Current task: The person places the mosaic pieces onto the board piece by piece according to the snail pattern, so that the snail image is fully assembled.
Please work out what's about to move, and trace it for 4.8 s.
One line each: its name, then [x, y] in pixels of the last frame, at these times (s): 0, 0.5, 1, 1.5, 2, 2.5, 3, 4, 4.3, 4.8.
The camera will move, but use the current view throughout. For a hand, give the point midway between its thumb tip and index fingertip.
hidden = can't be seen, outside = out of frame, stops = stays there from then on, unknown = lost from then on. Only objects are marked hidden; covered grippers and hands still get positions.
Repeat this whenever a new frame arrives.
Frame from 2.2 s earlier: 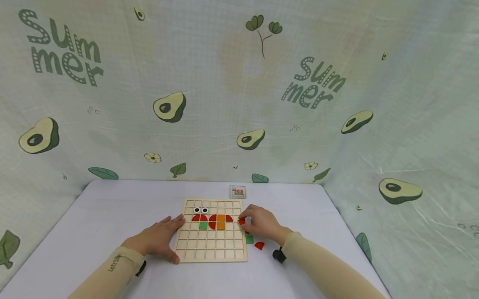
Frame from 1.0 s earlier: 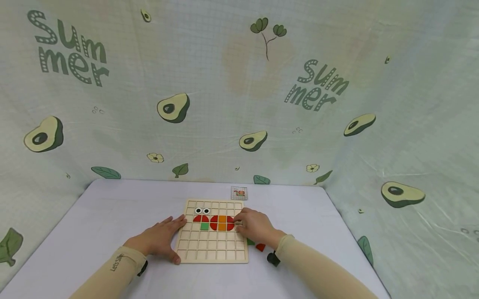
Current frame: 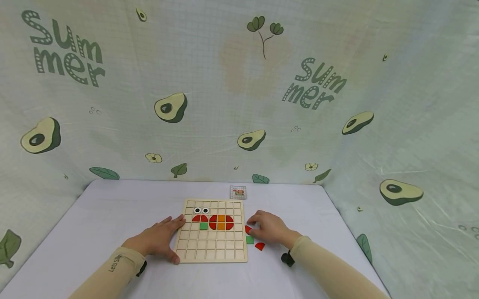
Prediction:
red quarter-circle mosaic piece: [248, 228] [249, 227] [249, 226] [249, 227] [252, 227] [248, 221] [220, 223] [202, 234] stops
right hand: [250, 232] [250, 231] [250, 231] [251, 231] [252, 231] [248, 225] [219, 227] [204, 237] [213, 233] [243, 227]

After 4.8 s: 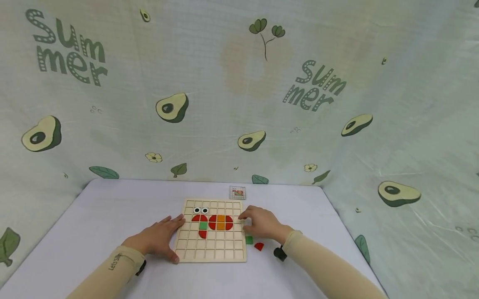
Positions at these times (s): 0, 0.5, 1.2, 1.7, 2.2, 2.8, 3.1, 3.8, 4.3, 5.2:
green square mosaic piece: [267, 226] [267, 226] [267, 226] [267, 226] [255, 222] [231, 226] [217, 232] [211, 235] stops
right hand: [243, 227] [268, 230] [268, 230] [267, 230] [256, 226] [231, 229] [216, 235] [210, 239] [225, 234] [251, 243]

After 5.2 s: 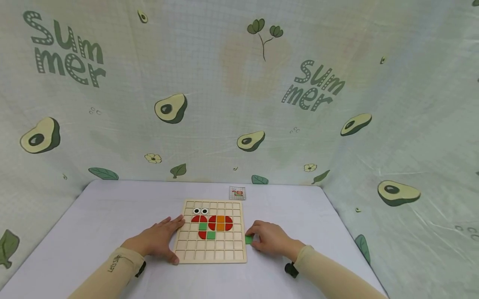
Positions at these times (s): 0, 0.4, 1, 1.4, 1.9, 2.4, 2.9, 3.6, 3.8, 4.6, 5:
green square mosaic piece: [249, 239] [250, 236] [252, 233] [253, 233] [253, 231] [242, 228] [220, 235] stops
right hand: [250, 243] [250, 241] [253, 237] [254, 236] [254, 234] [243, 232] [221, 238] [228, 236] [243, 233] [259, 250] [259, 248]

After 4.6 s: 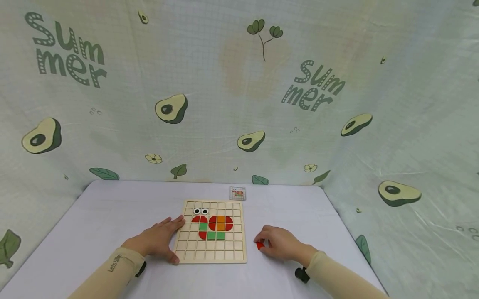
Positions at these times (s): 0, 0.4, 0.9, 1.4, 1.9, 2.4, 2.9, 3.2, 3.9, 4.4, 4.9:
red quarter-circle mosaic piece: [260, 245] [260, 243] [259, 242] [259, 241] [256, 233] [245, 230] [229, 233] stops
right hand: [259, 250] [259, 248] [259, 248] [258, 246] [255, 237] [244, 234] [228, 238] stops

